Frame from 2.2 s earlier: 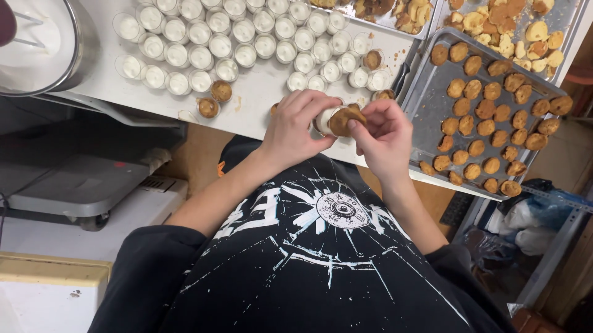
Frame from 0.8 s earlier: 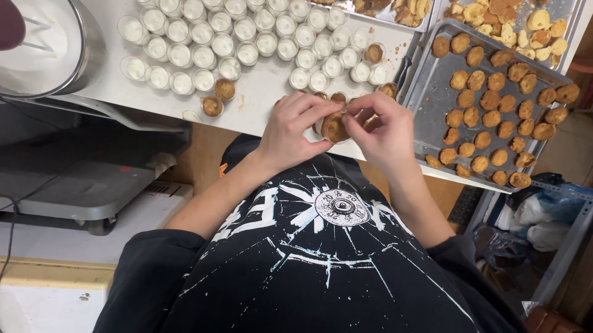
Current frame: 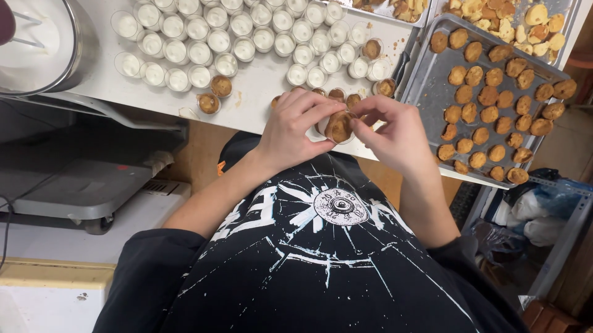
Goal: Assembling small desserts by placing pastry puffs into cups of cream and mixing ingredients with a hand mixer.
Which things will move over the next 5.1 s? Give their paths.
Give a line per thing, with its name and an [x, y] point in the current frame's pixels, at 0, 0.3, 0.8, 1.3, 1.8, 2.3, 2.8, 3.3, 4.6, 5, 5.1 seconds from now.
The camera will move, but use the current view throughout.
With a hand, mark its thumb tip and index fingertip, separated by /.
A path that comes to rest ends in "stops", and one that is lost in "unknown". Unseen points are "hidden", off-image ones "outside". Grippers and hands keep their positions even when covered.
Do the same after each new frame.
small clear cup of cream: [335, 127] [335, 130] [336, 134] [336, 136] [336, 139] [333, 142] [337, 142] [338, 142] [267, 79] [293, 61] [293, 61]
round brown pastry puff: [339, 127] [339, 130] [338, 135] [339, 137] [340, 140] [337, 143] [340, 142] [341, 143] [269, 77] [295, 60] [295, 60]
left hand: [331, 141]/[341, 108] [333, 147]/[342, 111] [333, 151]/[343, 115] [330, 152]/[343, 118] [331, 155]/[344, 122] [330, 162]/[347, 128] [333, 165]/[353, 129] [335, 166]/[357, 128] [268, 97]/[251, 72] [290, 83]/[291, 69] [293, 85]/[293, 69]
right hand: [353, 122]/[354, 113] [349, 121]/[353, 112] [343, 128]/[355, 116] [339, 134]/[354, 119] [342, 146]/[356, 120] [343, 156]/[355, 120] [355, 148]/[359, 108] [350, 150]/[348, 106] [371, 143]/[378, 128] [398, 151]/[406, 138] [404, 150]/[411, 139]

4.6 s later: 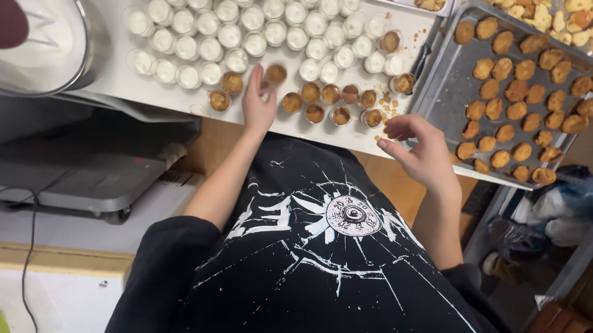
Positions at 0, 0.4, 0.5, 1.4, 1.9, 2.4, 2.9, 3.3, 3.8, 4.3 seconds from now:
small clear cup of cream: [273, 76] [301, 57] stops
round brown pastry puff: [275, 74] [302, 56] stops
small clear cup of cream: [310, 70] [310, 70] [310, 70] [283, 101] [400, 139] [406, 144] [434, 128] stops
round brown pastry puff: [475, 110] [475, 110] [475, 110] [479, 119] [475, 115] [471, 115] [485, 122] [456, 124] [455, 125] [463, 129]
left hand: [277, 93]/[260, 67] [300, 78]/[301, 63] [303, 80]/[303, 63] [302, 113]/[291, 91] [410, 153]/[414, 123] [421, 158]/[424, 129] [447, 144]/[448, 115] [445, 142]/[445, 116] [444, 143]/[445, 116] [446, 142]/[450, 115]
right hand: [381, 143]/[389, 127] [410, 150]/[419, 137] [417, 149]/[425, 137] [473, 127]/[486, 112] [477, 119]/[485, 109] [473, 122]/[478, 113] [486, 127]/[494, 112] [457, 130]/[462, 120] [455, 131]/[460, 122] [470, 128]/[470, 119]

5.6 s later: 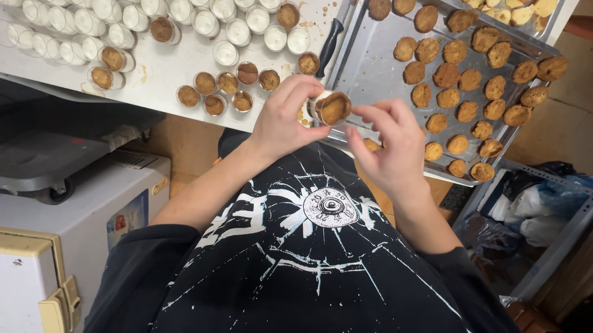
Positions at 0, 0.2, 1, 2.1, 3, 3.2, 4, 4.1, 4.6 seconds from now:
small clear cup of cream: [329, 108] [329, 109] [329, 120] [329, 120] [311, 114] [307, 111] [191, 89] [175, 90] [196, 60]
round brown pastry puff: [333, 108] [333, 110] [331, 122] [331, 121] [312, 113] [307, 112] [189, 89] [173, 90] [195, 58]
left hand: [327, 127]/[319, 95] [328, 127]/[318, 96] [330, 138]/[322, 105] [329, 135]/[321, 106] [322, 135]/[314, 98] [317, 133]/[308, 93] [222, 110]/[199, 73] [208, 107]/[185, 74] [203, 78]/[192, 52]
right hand: [348, 128]/[357, 108] [332, 144]/[348, 105] [322, 158]/[336, 114] [333, 150]/[348, 122] [318, 158]/[323, 116] [319, 145]/[329, 116] [273, 135]/[282, 104] [274, 136]/[283, 109] [252, 132]/[259, 107]

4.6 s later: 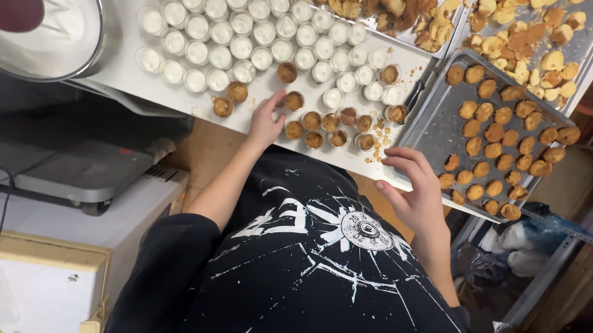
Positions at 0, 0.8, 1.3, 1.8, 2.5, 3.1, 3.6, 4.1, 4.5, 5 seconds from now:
small clear cup of cream: [333, 98] [333, 98] [333, 98] [354, 97] [412, 165] [448, 179] [463, 186] [470, 186] stops
round brown pastry puff: [447, 180] [447, 180] [447, 180] [447, 180] [442, 177] [443, 182] [483, 182] [468, 181] [466, 183] [473, 189]
left hand: [283, 114]/[280, 91] [277, 113]/[275, 102] [325, 100]/[346, 73] [348, 109]/[351, 72] [404, 175]/[402, 140] [433, 190]/[438, 153] [445, 193]/[459, 160] [450, 192]/[465, 159] [449, 192]/[466, 163] [449, 193]/[470, 166]
right hand: [375, 182]/[385, 162] [366, 177]/[376, 160] [386, 186]/[398, 171] [451, 191]/[457, 187] [440, 179]/[449, 171] [439, 185]/[443, 178] [475, 182]/[479, 174] [459, 183]/[466, 171] [459, 185]/[463, 172] [467, 184]/[477, 178]

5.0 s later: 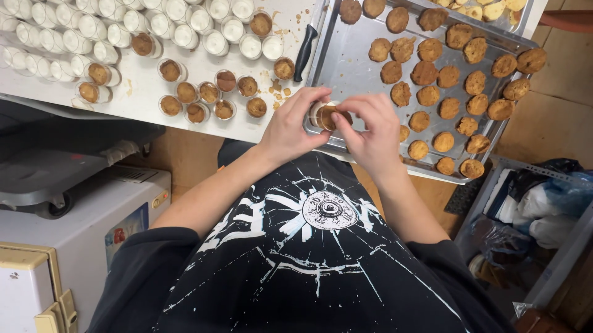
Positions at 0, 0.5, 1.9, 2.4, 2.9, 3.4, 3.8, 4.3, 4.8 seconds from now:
right hand: [336, 115]/[340, 105] [348, 116]/[358, 105] [333, 143]/[337, 122] [335, 145]/[346, 115] [329, 154]/[342, 111] [333, 159]/[341, 124] [333, 160]/[343, 131] [335, 159]/[347, 129] [333, 154]/[343, 120]

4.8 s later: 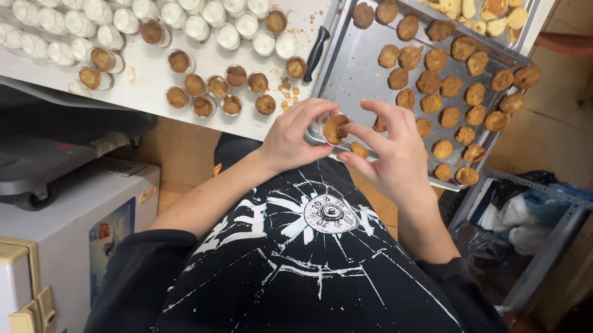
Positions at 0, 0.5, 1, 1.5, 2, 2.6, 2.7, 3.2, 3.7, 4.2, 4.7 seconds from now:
small clear cup of cream: [333, 128] [306, 119] [250, 101] [155, 93] [145, 51] stops
round brown pastry puff: [335, 129] [305, 118] [246, 100] [156, 92] [142, 50] stops
small clear cup of cream: [82, 49] [82, 49] [82, 49] [82, 49] [82, 49] [82, 49] [28, 38] [37, 59] [171, 47] [265, 83] [274, 90]
round brown pastry puff: [359, 150] [359, 150] [359, 150] [359, 150] [359, 150] [359, 150] [359, 150] [359, 150] [359, 150] [341, 127] [324, 103]
left hand: [332, 147]/[333, 105] [315, 138]/[309, 97] [280, 126]/[262, 78] [190, 104]/[158, 79] [154, 97]/[135, 84] [143, 75]/[123, 61] [136, 68]/[111, 53] [129, 78]/[101, 67] [246, 94]/[228, 61] [290, 115]/[285, 84] [299, 116]/[298, 82]
right hand: [338, 159]/[350, 126] [311, 167]/[313, 129] [276, 144]/[278, 103] [249, 125]/[251, 91] [224, 125]/[229, 99] [215, 126]/[216, 100] [217, 127]/[220, 101] [333, 119]/[340, 113] [378, 128]/[383, 128] [345, 136]/[356, 137] [348, 113]/[350, 107]

